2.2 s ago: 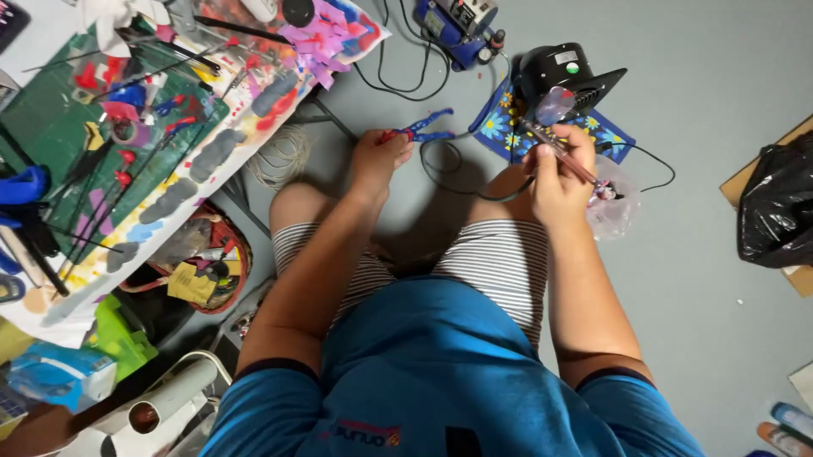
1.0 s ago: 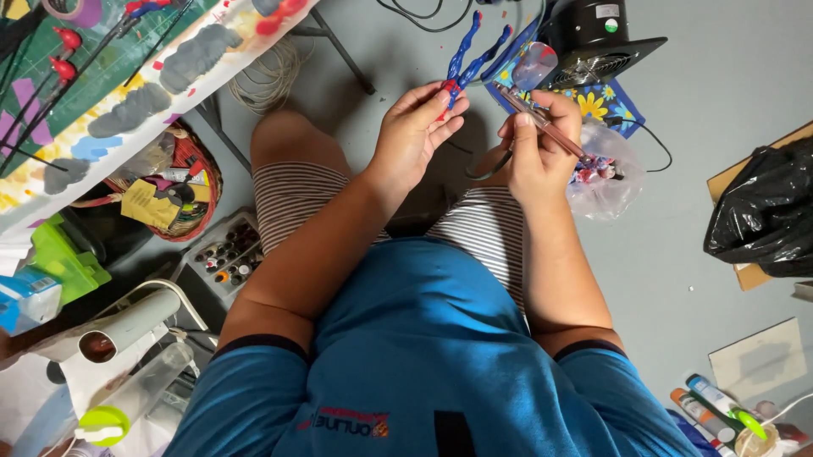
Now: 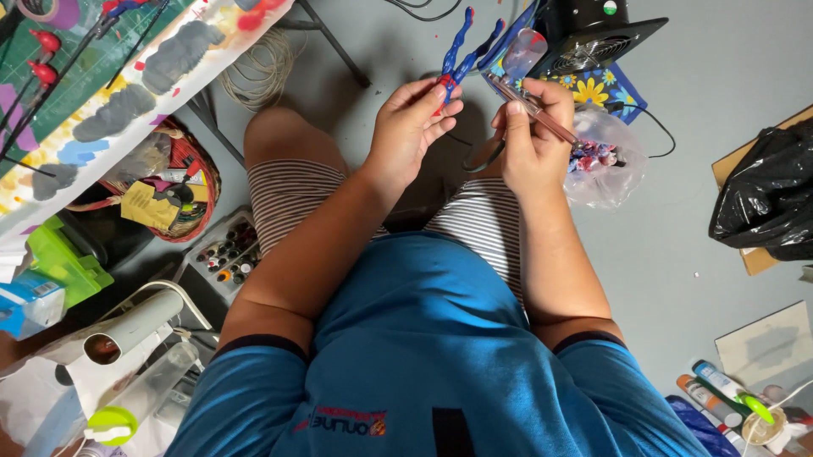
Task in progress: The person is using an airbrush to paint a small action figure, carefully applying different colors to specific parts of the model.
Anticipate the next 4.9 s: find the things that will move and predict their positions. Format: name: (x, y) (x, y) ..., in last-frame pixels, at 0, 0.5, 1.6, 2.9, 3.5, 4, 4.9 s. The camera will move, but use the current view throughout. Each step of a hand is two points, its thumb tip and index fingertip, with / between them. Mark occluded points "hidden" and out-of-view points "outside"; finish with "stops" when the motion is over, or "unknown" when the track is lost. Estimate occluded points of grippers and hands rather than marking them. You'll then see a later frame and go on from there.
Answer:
blue and red action figure: (450, 77) (449, 75) (450, 76) (448, 78) (400, 103) (377, 130) (380, 128)
airbrush with clear paint cup: (528, 108) (525, 109) (524, 110) (524, 113) (524, 18) outside outside
left hand: (442, 90)/(444, 83) (441, 90)/(441, 81) (443, 91)/(441, 82) (432, 86)/(442, 91) (388, 112)/(395, 110) (367, 138)/(373, 137) (370, 137)/(374, 138)
right hand: (516, 105)/(527, 88) (511, 106)/(523, 93) (509, 106)/(521, 96) (510, 108)/(521, 98) (513, 17)/outside outside outside

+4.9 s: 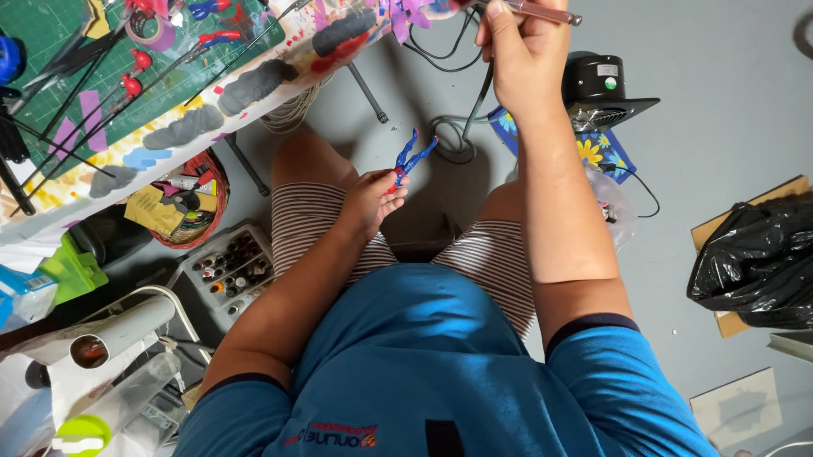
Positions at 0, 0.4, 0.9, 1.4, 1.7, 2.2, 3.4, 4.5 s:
blue and red action figure: (404, 166) (404, 166) (405, 167) (405, 167) (408, 158) (453, 123) (460, 129) (459, 129)
airbrush with clear paint cup: (521, 8) (538, 5) (523, 16) (522, 20) (532, 34) (553, 169) (535, 167) (536, 169)
left hand: (394, 173)/(397, 174) (394, 173)/(397, 174) (394, 174)/(397, 175) (394, 174)/(397, 175) (400, 169)/(403, 163) (445, 141)/(441, 128) (458, 148)/(449, 130) (449, 141)/(451, 133)
right hand: (495, 4)/(508, 14) outside/(495, 36) (507, 15)/(521, 13) (506, 18)/(518, 17) (520, 33)/(534, 10) (540, 164)/(554, 149) (525, 165)/(537, 153) (528, 164)/(538, 148)

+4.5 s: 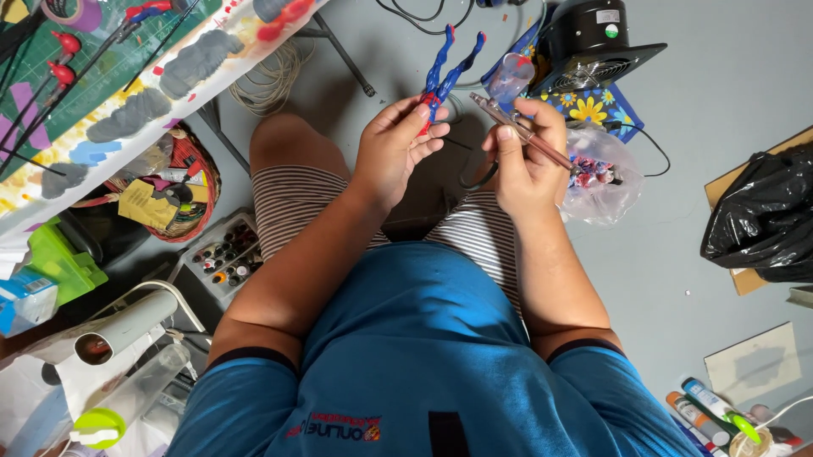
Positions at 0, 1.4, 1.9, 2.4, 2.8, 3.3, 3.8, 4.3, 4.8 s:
left hand: (425, 106)/(428, 98) (424, 105)/(429, 105) (425, 105)/(429, 106) (424, 105)/(428, 106) (424, 106)/(428, 106) (433, 116)/(428, 101) stops

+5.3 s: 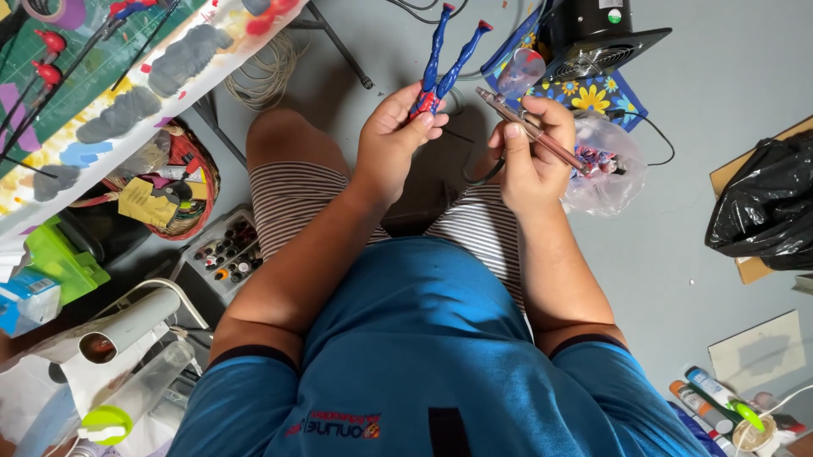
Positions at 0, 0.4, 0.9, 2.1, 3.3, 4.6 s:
blue and red action figure: (433, 89) (433, 90) (434, 91) (431, 106) (444, 109) (423, 101)
airbrush with clear paint cup: (527, 127) (528, 129) (536, 128) (548, 129) (547, 120) (537, 124)
left hand: (429, 117)/(424, 85) (427, 117)/(435, 88) (434, 121)/(426, 86) (421, 111)/(443, 98) (441, 143)/(444, 90) (424, 116)/(436, 110)
right hand: (515, 126)/(526, 106) (516, 129)/(527, 111) (525, 126)/(537, 111) (532, 119)/(547, 101) (538, 109)/(545, 90) (520, 113)/(513, 106)

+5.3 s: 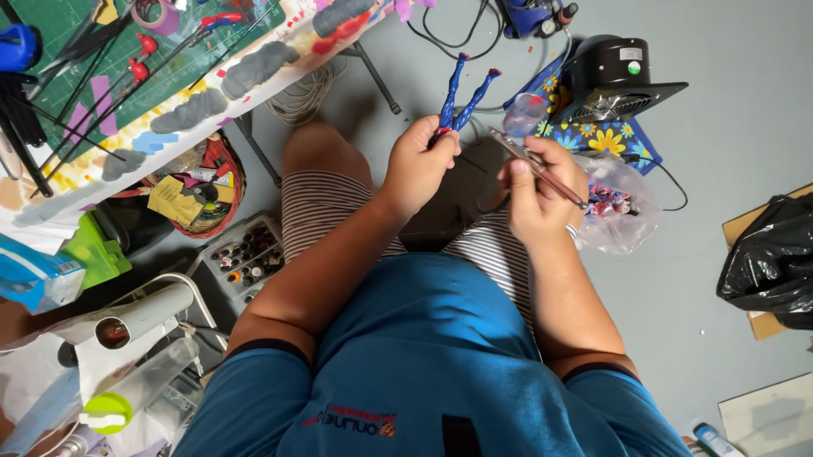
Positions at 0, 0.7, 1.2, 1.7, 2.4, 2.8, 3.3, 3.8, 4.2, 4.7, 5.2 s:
airbrush with clear paint cup: (535, 166) (519, 161) (519, 162) (517, 162) (521, 162) (520, 163) (518, 162) (522, 162) (542, 162) (529, 161) (520, 161)
left hand: (450, 134)/(456, 134) (449, 133)/(452, 131) (450, 133)/(454, 134) (449, 133)/(452, 133) (449, 133)/(452, 130) (449, 133)/(446, 125) (451, 134)/(446, 124) (451, 134)/(448, 123) (457, 132)/(460, 121) (452, 129)/(449, 118) (453, 128)/(443, 114)
right hand: (520, 156)/(529, 142) (506, 156)/(515, 142) (506, 158)/(513, 147) (502, 159)/(512, 148) (507, 157)/(517, 146) (506, 157)/(515, 148) (505, 157)/(514, 148) (506, 157)/(516, 148) (531, 154)/(544, 136) (516, 154)/(526, 139) (507, 156)/(515, 144)

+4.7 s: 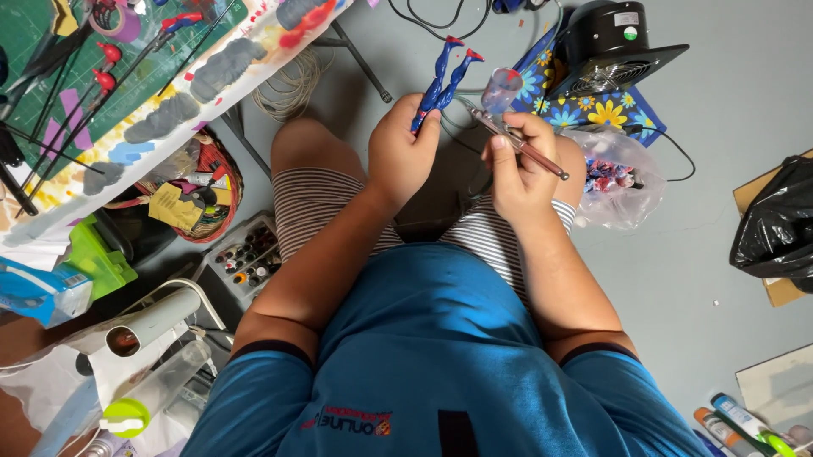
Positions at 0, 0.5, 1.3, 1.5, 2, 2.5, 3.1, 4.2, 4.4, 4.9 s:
left hand: (434, 112)/(430, 101) (435, 111)/(425, 97) (436, 114)/(426, 98) (436, 113)/(425, 99) (432, 113)/(425, 100) (433, 112)/(425, 101) (434, 113)/(426, 104) (433, 112)/(436, 116) stops
right hand: (501, 134)/(510, 117) (492, 136)/(500, 123) (491, 137)/(500, 125) (489, 138)/(498, 125) (486, 142)/(494, 130) (492, 139)/(501, 127) stops

